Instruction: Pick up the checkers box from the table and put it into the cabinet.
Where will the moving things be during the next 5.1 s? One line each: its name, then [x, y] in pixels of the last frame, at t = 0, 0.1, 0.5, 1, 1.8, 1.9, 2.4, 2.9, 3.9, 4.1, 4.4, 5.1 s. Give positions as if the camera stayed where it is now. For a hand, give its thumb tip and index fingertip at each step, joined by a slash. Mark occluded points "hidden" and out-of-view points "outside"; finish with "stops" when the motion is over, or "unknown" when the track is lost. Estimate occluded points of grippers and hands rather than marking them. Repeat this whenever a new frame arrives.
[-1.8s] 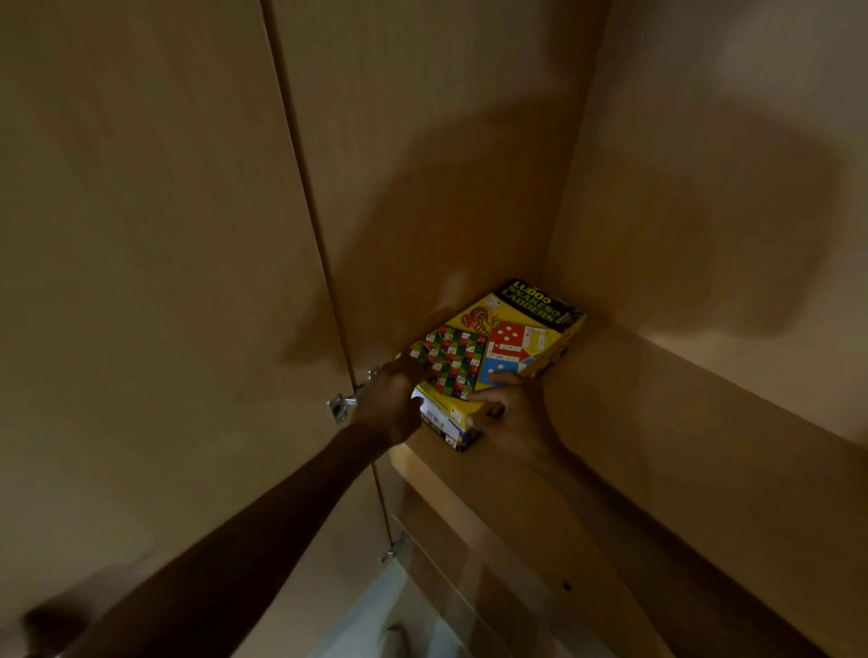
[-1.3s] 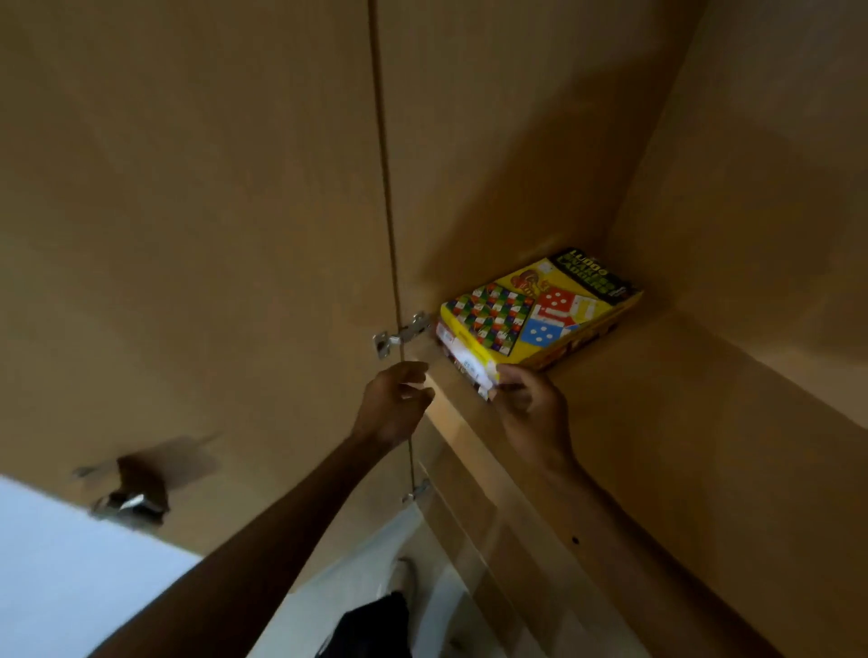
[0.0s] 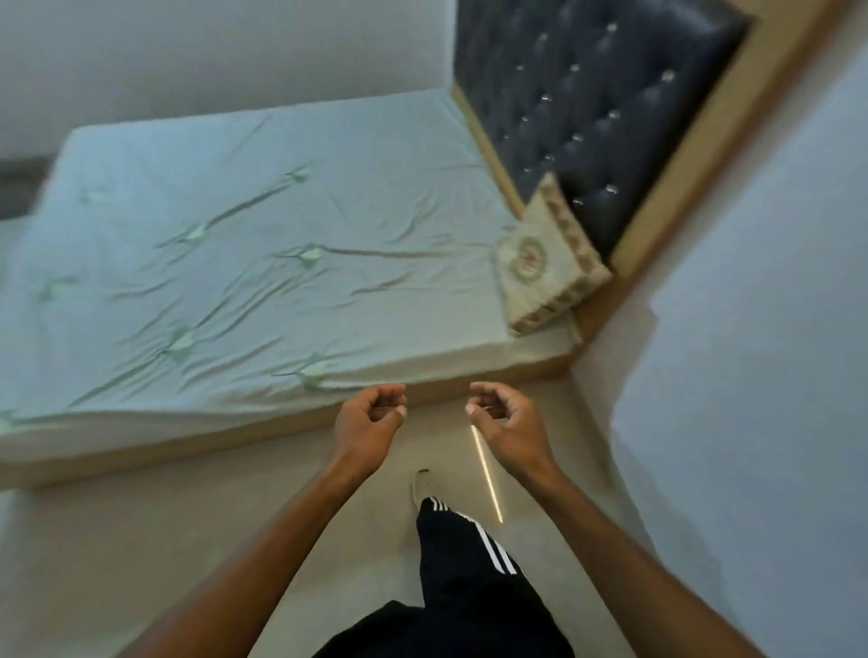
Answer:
left hand: [401, 412]/[406, 394] [339, 384]/[341, 368] [121, 366]/[113, 354] outside outside outside outside outside outside outside outside outside
right hand: [469, 408]/[469, 391] [400, 369]/[399, 353] [170, 331]/[161, 321] outside outside outside outside outside outside outside outside outside

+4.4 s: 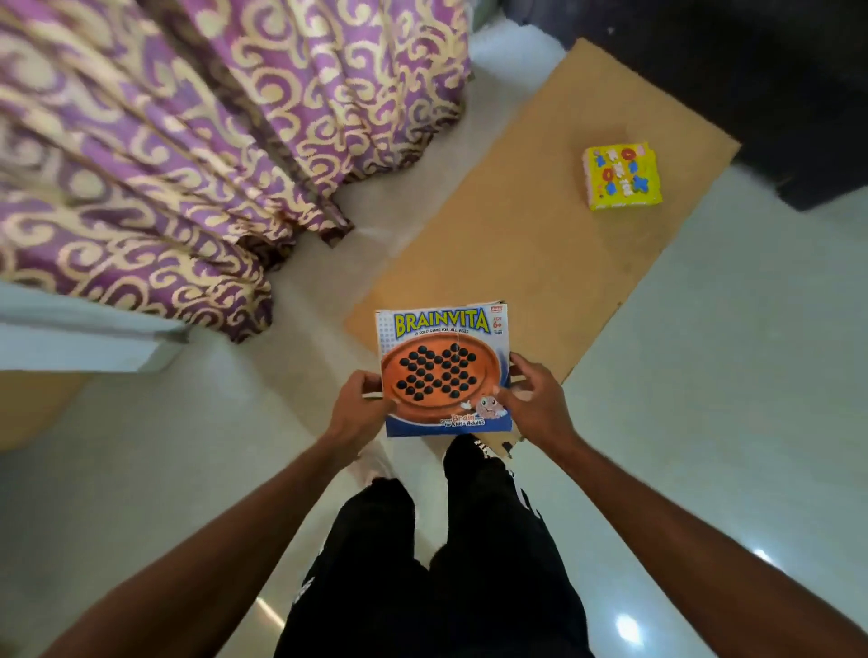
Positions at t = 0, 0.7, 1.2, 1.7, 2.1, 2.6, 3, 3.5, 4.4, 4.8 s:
Brainvita checkers box with orange board picture: [443, 369] outside outside outside outside outside outside outside outside outside
left hand: [401, 401]/[387, 388] outside outside outside outside outside outside outside outside outside
right hand: [489, 388]/[507, 355] [39, 610]/[15, 568] outside outside outside outside outside outside outside outside

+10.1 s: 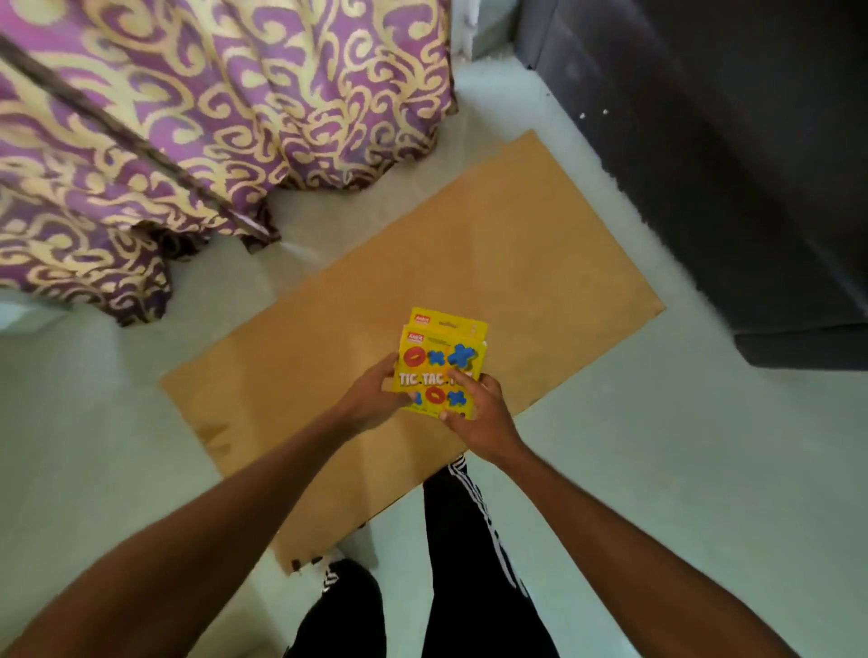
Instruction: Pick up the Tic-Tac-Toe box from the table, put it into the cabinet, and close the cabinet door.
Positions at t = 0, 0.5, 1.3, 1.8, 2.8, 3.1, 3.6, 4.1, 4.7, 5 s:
small yellow Tic-Tac-Toe box: [439, 366] [148, 589] outside outside outside outside outside outside outside outside
left hand: [411, 402]/[419, 367] outside/[74, 616] outside outside outside outside outside outside outside outside
right hand: [444, 418]/[450, 373] [187, 638]/[156, 591] outside outside outside outside outside outside outside outside

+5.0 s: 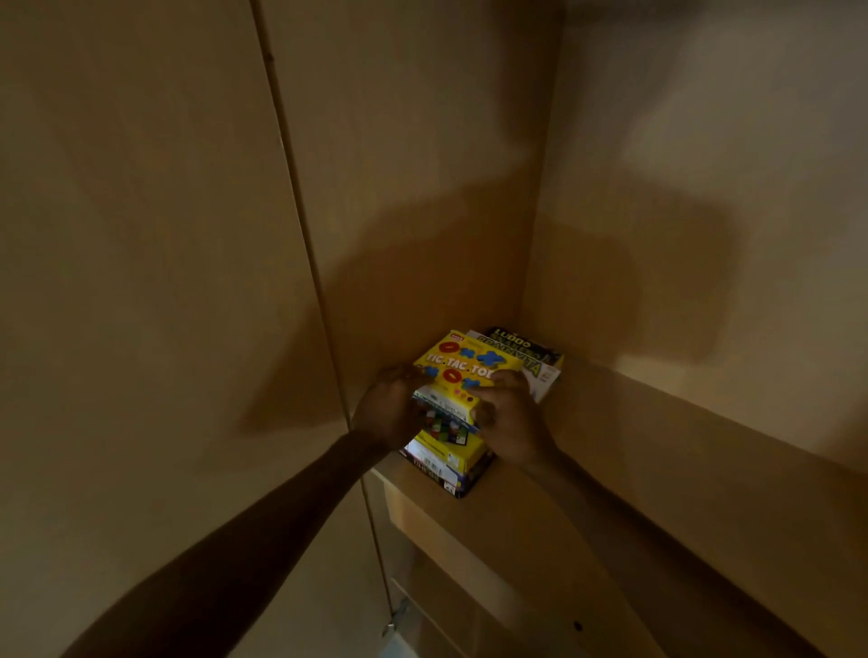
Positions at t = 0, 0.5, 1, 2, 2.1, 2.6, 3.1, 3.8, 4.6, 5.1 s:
left hand: [415, 406]/[430, 375] [422, 423]/[424, 386] [422, 605]/[426, 583] unknown
right hand: [479, 405]/[472, 385] [480, 411]/[472, 383] [508, 617]/[505, 590] unknown

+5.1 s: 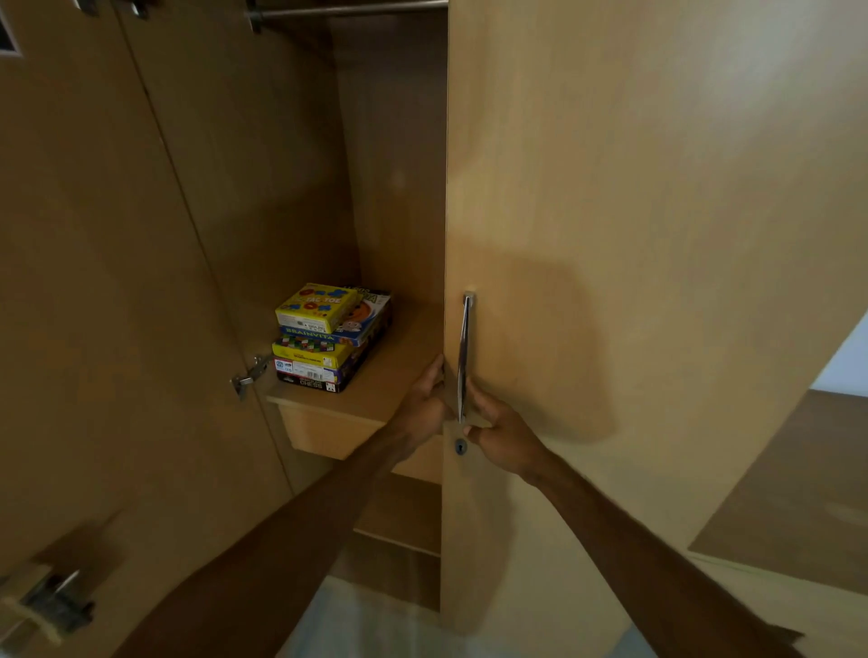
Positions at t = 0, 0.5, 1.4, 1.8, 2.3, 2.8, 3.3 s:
wooden cabinet door with keyhole (right leaf): [617, 305] outside stops
wooden cabinet door with latch and poster (left leaf): [102, 339] [102, 339] [122, 334] [198, 354] [299, 323] [331, 293] [326, 291]
left hand: [457, 404]/[462, 355] [363, 489]/[371, 466] outside outside [258, 450]/[261, 449] [387, 371]/[388, 377] [417, 337]/[418, 345]
right hand: [465, 431]/[463, 376] [424, 489]/[423, 445] outside [12, 623]/[83, 509] [290, 499]/[342, 440] [409, 400]/[461, 344] [443, 366]/[491, 319]

